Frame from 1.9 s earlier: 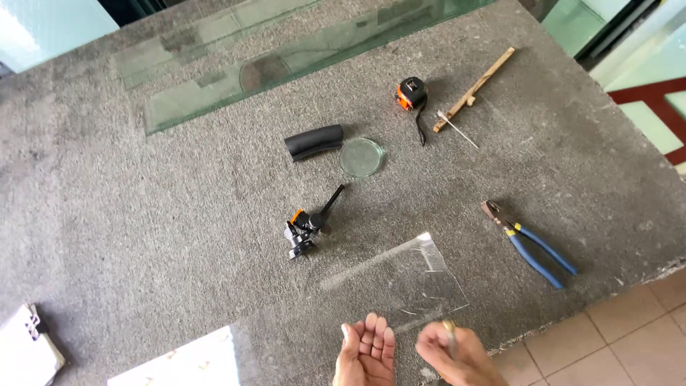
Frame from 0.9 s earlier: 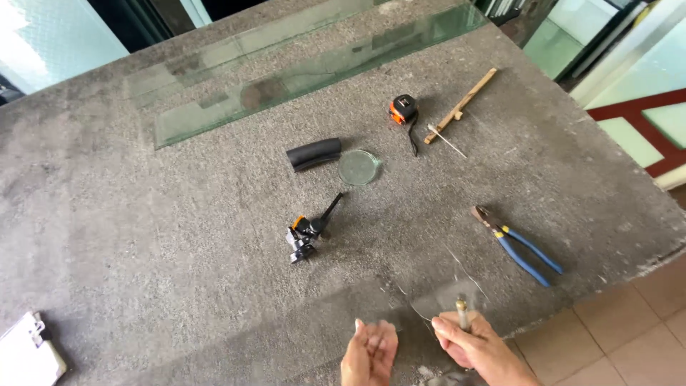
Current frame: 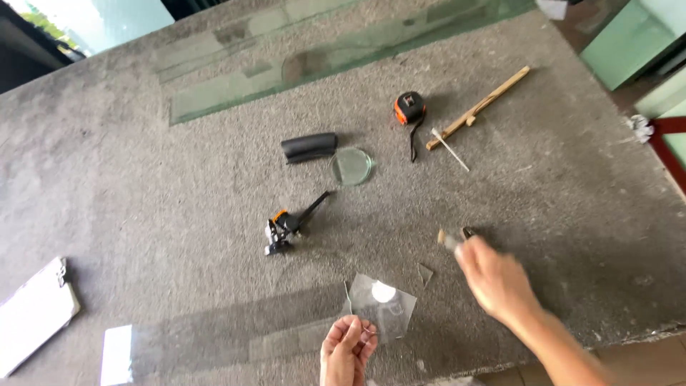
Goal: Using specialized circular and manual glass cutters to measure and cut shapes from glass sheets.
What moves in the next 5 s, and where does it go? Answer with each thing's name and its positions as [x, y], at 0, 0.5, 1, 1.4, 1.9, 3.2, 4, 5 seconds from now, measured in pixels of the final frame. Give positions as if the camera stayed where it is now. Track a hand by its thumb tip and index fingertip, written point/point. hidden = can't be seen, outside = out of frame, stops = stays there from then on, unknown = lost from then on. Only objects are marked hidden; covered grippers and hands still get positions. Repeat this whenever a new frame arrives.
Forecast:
pen-style glass cutter with brass tip: [459, 251] [498, 207] stops
blue-handled pliers: [469, 235] [488, 272] outside outside outside outside outside outside
small scored clear glass piece: [381, 308] [400, 341] [409, 360] [411, 350] [416, 351] [422, 353] [405, 355] [404, 355]
left hand: [354, 324]/[356, 322] [376, 347]/[375, 344] [391, 350]/[386, 342] [396, 357]/[386, 316] [401, 367]/[393, 318] [402, 346]/[403, 324] [394, 358]/[385, 315] [395, 358]/[385, 309]
right hand: [459, 256]/[468, 269] [486, 306]/[509, 283] outside outside outside outside outside outside

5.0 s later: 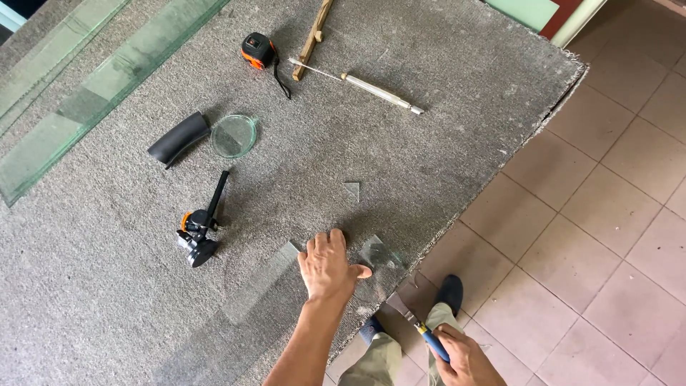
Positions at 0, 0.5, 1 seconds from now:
blue-handled pliers: [423, 331] [434, 338] [457, 345]
small scored clear glass piece: [377, 268] [386, 282] [385, 286]
left hand: [371, 275]/[341, 241] [374, 282]/[346, 266] [370, 271]/[369, 273]
right hand: [438, 352]/[433, 340] [441, 352]/[441, 340] [468, 364]/[457, 353]

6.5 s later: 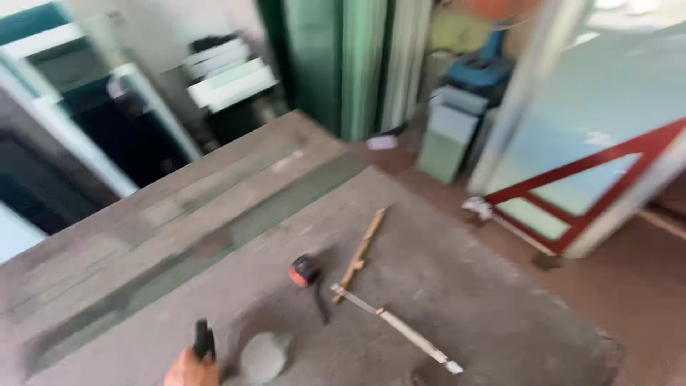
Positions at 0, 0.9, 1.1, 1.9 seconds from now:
right hand: [607, 374]/[615, 354] outside outside outside

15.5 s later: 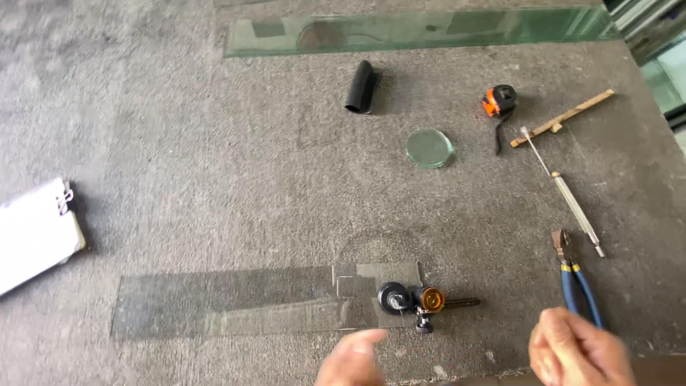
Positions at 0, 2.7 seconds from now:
black and orange circular glass cutter: [418, 301] [408, 313]
left hand: [366, 344]/[376, 339] [380, 303]/[383, 289]
right hand: [551, 334]/[549, 347] [459, 326]/[467, 318]

